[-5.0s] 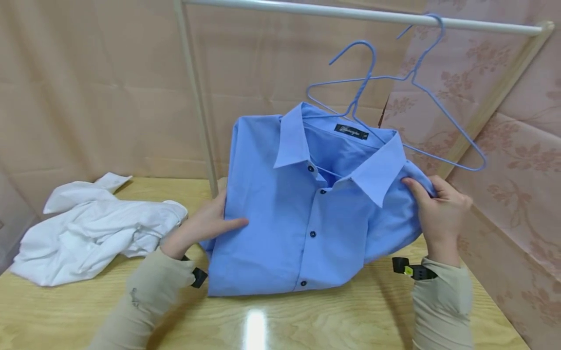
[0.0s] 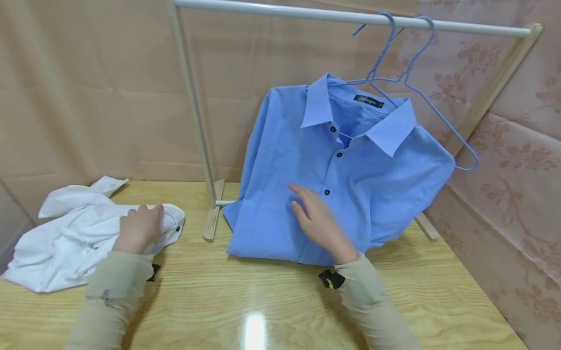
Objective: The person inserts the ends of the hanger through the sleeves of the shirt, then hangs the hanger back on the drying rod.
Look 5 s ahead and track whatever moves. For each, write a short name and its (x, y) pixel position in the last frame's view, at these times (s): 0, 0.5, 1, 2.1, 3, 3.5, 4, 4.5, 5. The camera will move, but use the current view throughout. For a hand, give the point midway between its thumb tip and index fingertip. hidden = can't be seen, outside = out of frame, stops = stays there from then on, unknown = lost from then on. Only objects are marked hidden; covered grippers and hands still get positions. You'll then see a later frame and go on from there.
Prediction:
white shirt with dark buttons: (89, 236) (99, 239) (112, 239) (195, 230) (190, 228) (192, 232) (203, 234) (219, 247) (223, 263)
left hand: (161, 217) (165, 213) (175, 207) (186, 202) (155, 195) (137, 188) (137, 176) (182, 193) (235, 210)
right hand: (291, 193) (267, 200) (257, 208) (221, 224) (221, 216) (239, 209) (261, 199) (266, 207) (257, 234)

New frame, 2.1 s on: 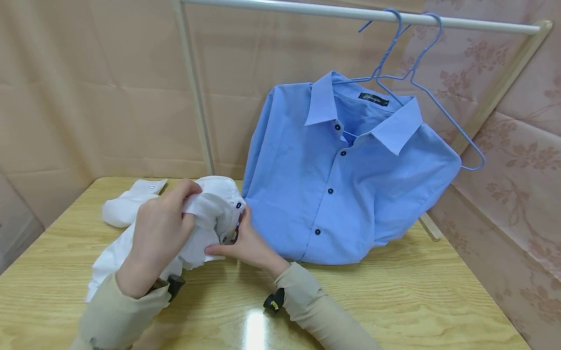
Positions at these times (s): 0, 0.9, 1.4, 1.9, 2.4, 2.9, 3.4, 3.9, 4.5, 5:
white shirt with dark buttons: (200, 228) (196, 226) (197, 230) (209, 232) (224, 246) (228, 261) (221, 265) (220, 259) (219, 244) (214, 237)
left hand: (190, 200) (160, 192) (142, 185) (142, 173) (186, 191) (238, 208) (227, 211) (211, 202) (198, 185) (183, 173)
right hand: (224, 222) (225, 214) (243, 207) (265, 197) (269, 205) (260, 232) (257, 223) (283, 196) (294, 184) (258, 217)

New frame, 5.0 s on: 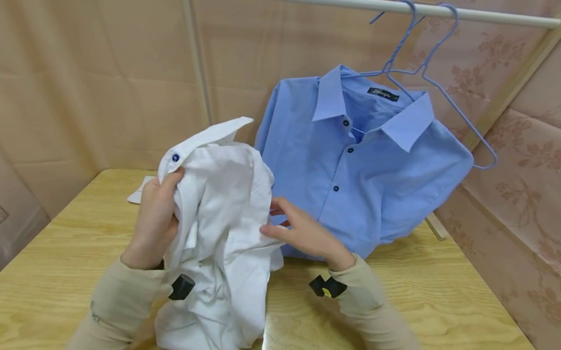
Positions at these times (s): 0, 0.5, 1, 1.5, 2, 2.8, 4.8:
white shirt with dark buttons: (221, 235) (216, 235) (206, 231) (207, 229) (208, 226) (213, 228) (277, 224)
left hand: (186, 168) (178, 163) (125, 149) (129, 151) (147, 150) (173, 164) (255, 239)
right hand: (263, 214) (253, 232) (295, 198) (282, 204) (214, 321) (230, 299) (334, 173)

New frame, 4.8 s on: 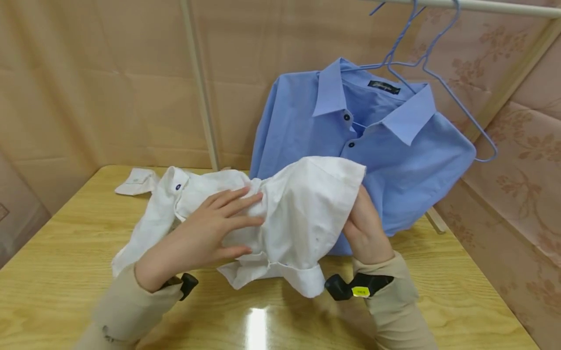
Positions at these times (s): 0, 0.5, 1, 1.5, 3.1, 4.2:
white shirt with dark buttons: (279, 220) (268, 224) (265, 230) (257, 224) (230, 201) (260, 201)
left hand: (257, 235) (251, 237) (244, 220) (230, 201) unknown
right hand: (335, 168) (324, 169) (325, 169) (316, 171) (245, 229) (280, 190)

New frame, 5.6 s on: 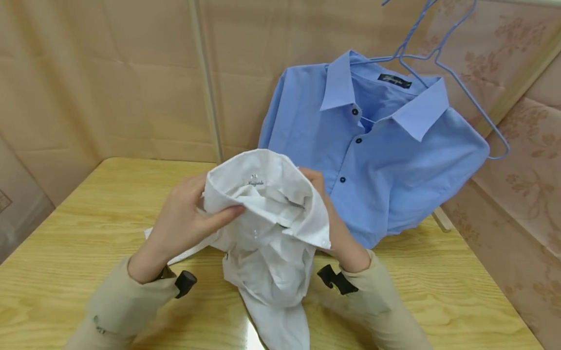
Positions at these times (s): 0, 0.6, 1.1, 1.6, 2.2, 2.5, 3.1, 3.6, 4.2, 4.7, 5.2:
left hand: (238, 198) (230, 185) (229, 199) (213, 183) (239, 200) (228, 202) (210, 186) (235, 181) (239, 200) stops

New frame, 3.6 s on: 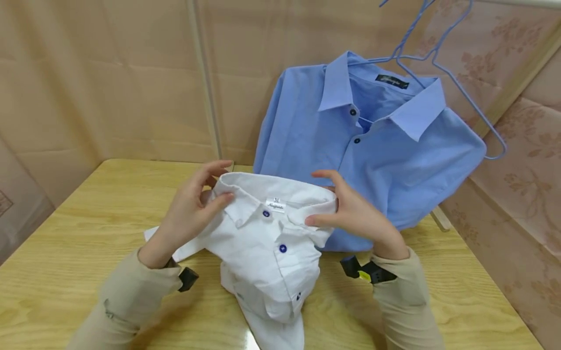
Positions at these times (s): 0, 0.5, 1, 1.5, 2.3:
left hand: (234, 181) (238, 199) stops
right hand: (312, 192) (306, 187) (304, 185) (373, 156) unknown

